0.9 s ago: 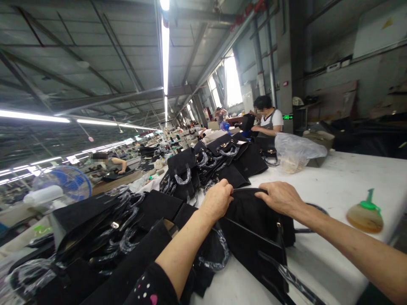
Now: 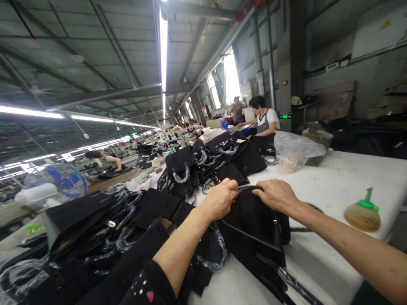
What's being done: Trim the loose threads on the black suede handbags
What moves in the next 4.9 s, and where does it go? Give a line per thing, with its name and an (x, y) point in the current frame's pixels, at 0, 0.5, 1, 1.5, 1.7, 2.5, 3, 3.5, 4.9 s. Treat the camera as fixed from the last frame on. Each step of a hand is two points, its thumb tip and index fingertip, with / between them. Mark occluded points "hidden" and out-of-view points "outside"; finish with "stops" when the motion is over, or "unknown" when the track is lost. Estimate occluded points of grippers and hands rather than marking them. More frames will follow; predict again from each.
left hand: (236, 199)/(233, 204) (227, 194)/(226, 196) (227, 193)/(227, 193) (230, 192)/(231, 191) (230, 192)/(230, 192) (231, 196)/(231, 194) (236, 195)/(233, 196) (236, 195)/(234, 196) (231, 193)/(229, 193)
right hand: (255, 190)/(259, 192) (251, 190)/(258, 195) (251, 190)/(259, 196) (250, 191)/(256, 196) (251, 191)/(256, 196) (251, 192)/(258, 197) (250, 191)/(257, 196) (250, 191)/(258, 196) (237, 189)/(241, 193)

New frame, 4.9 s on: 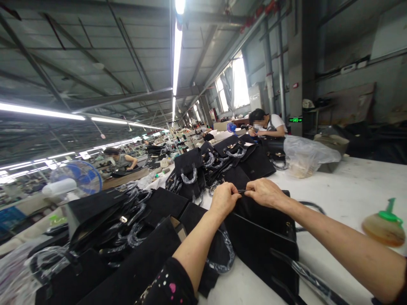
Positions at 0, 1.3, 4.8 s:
black suede handbag: (263, 236) (262, 239) (249, 276)
left hand: (239, 196)/(237, 196) (233, 204)/(230, 195) (214, 277)/(216, 264)

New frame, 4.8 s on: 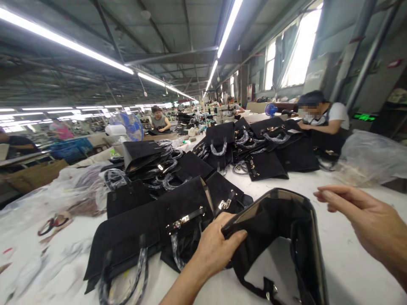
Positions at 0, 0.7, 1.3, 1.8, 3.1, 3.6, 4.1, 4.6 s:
black suede handbag: (279, 244) (271, 253) (270, 253) (270, 249) (273, 244) (273, 242) (270, 237) (278, 241)
left hand: (242, 232)/(244, 223) (237, 226)/(240, 221) (235, 224)/(238, 224) (240, 215)/(241, 213) (249, 207)/(251, 214) (253, 210)/(257, 212) (261, 201)/(259, 197) (260, 202)/(264, 200)

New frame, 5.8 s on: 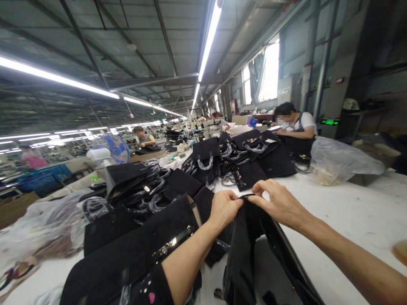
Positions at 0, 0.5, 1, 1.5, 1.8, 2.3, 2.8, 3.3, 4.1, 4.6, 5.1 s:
black suede handbag: (262, 247) (258, 237) (270, 239) (274, 233) (272, 233) (272, 234) (273, 231) (273, 232) (271, 230) (270, 231) (272, 234)
left hand: (238, 200)/(237, 203) (225, 200)/(225, 198) (236, 208)/(245, 189) (262, 195)/(260, 194) (259, 186)/(257, 189) (257, 185)/(256, 188) (257, 185)/(254, 187) (255, 186)/(252, 188) (248, 186)/(247, 187) (248, 185)/(248, 187) (244, 203)/(245, 195)
right hand: (253, 195)/(255, 196) (282, 237)/(277, 218) (296, 221)/(295, 220) (294, 211)/(292, 209) (294, 198)/(294, 195) (291, 193)/(294, 196) (279, 187)/(282, 191) (264, 185)/(266, 189) (258, 186)/(262, 188) (254, 186)/(253, 186) (263, 190)/(263, 194)

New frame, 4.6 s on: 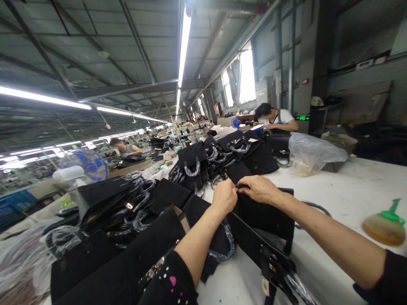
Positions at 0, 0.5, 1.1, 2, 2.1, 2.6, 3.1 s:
left hand: (235, 188)/(235, 190) (233, 207)/(234, 199) (233, 201)/(231, 198) (227, 198)/(226, 197) stops
right hand: (241, 189)/(240, 188) (249, 192)/(250, 195) (239, 190)/(237, 190) (235, 190)/(234, 191) (233, 190)/(232, 192) (235, 193)/(233, 193) (231, 192)/(230, 195)

